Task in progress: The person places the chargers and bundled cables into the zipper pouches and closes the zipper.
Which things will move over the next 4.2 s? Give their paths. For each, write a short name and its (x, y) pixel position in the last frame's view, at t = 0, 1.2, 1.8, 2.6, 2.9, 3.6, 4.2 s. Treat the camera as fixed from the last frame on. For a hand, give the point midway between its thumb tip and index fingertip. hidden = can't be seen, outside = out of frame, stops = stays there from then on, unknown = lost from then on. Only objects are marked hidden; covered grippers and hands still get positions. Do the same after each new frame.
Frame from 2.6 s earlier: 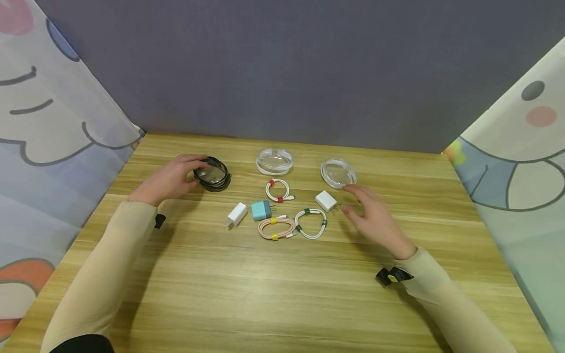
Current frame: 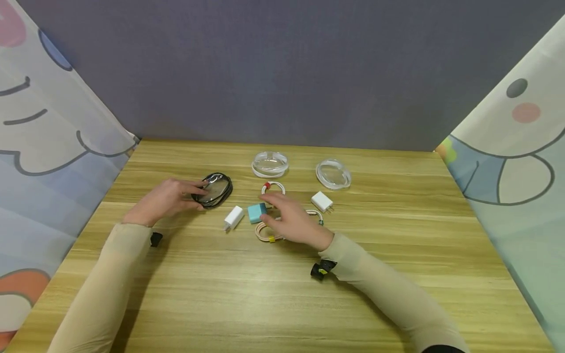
slim white charger: (234, 218) (234, 218) (234, 216) (234, 214) (232, 212) (219, 208) (217, 199)
left hand: (199, 203) (198, 197) (197, 197) (192, 196) (189, 199) stops
right hand: (256, 208) (229, 214) (226, 216) (228, 214) (227, 212) (216, 207) (212, 198)

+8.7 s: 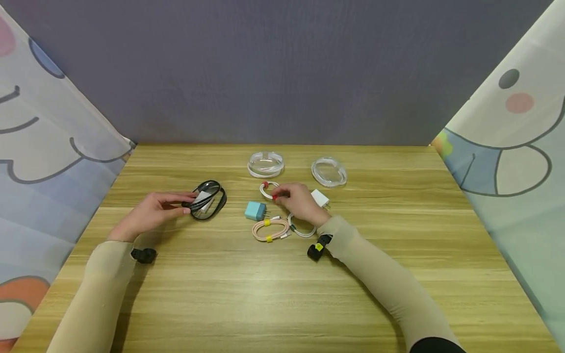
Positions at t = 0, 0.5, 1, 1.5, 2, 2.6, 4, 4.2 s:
white cable with red ties: (269, 191) (267, 191) (264, 191) (247, 194) (222, 197) (213, 204) (213, 199) (213, 199)
left hand: (186, 207) (186, 207) (186, 207) (187, 204) (186, 200) (189, 200) (196, 212) (197, 212)
right hand: (270, 199) (267, 197) (266, 188) (247, 194) (220, 197) (215, 201) (224, 199) (231, 196)

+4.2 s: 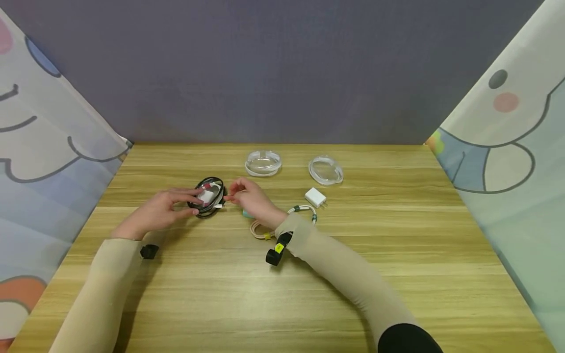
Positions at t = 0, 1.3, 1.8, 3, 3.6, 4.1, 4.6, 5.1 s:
black-rimmed clear zipper pouch: (207, 196) (217, 219) (226, 234) (267, 240) stops
slim white charger: (207, 197) (215, 219) (222, 233) (262, 239) (263, 237) (266, 234) stops
white cable with red ties: (210, 197) (219, 221) (227, 236) (267, 241) stops
blue charger: (247, 213) (247, 213) (251, 204) (248, 200) stops
pink cable with yellow ties: (262, 229) (262, 229) (267, 221) (268, 210) stops
white cable with green ties: (302, 219) (302, 219) (302, 216) (309, 211) (312, 210) (317, 211) stops
left hand: (194, 210) (202, 230) (210, 243) (251, 248) (251, 254) (260, 252) stops
right hand: (228, 195) (272, 241) (269, 236) (276, 226) (277, 227) (281, 225) (280, 225) (285, 228)

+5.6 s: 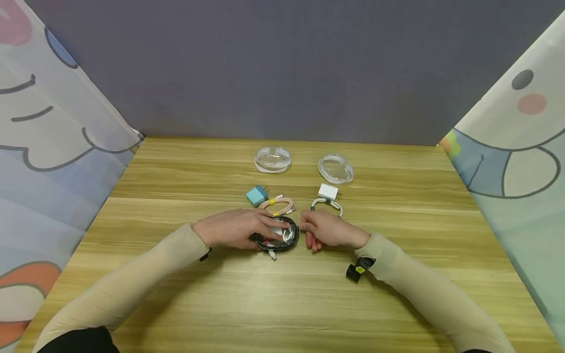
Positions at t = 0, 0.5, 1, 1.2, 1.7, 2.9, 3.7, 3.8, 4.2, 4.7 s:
white cable with red ties: (278, 236) (278, 235) (281, 234) (283, 234) (285, 233) stops
left hand: (269, 248) (269, 246) (272, 248) (273, 245) (275, 244) (288, 245) (286, 241) (283, 244) (279, 237) (278, 236)
right hand: (301, 233) (303, 240) (305, 236) (305, 233) (308, 237) (302, 246) stops

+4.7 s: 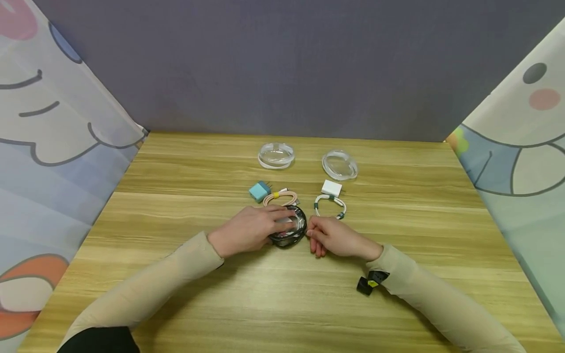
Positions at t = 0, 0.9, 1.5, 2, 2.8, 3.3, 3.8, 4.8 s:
black-rimmed clear zipper pouch: (288, 226) (289, 233) (290, 233) (290, 233) (292, 235) stops
white cable with red ties: (290, 227) (291, 236) (291, 234) (291, 234) (294, 237) (297, 237) stops
left hand: (281, 232) (282, 233) (283, 237) (283, 236) (282, 239) (287, 241) stops
right hand: (308, 240) (309, 234) (311, 235) (311, 251) (311, 233) (314, 232) (321, 243) (317, 231)

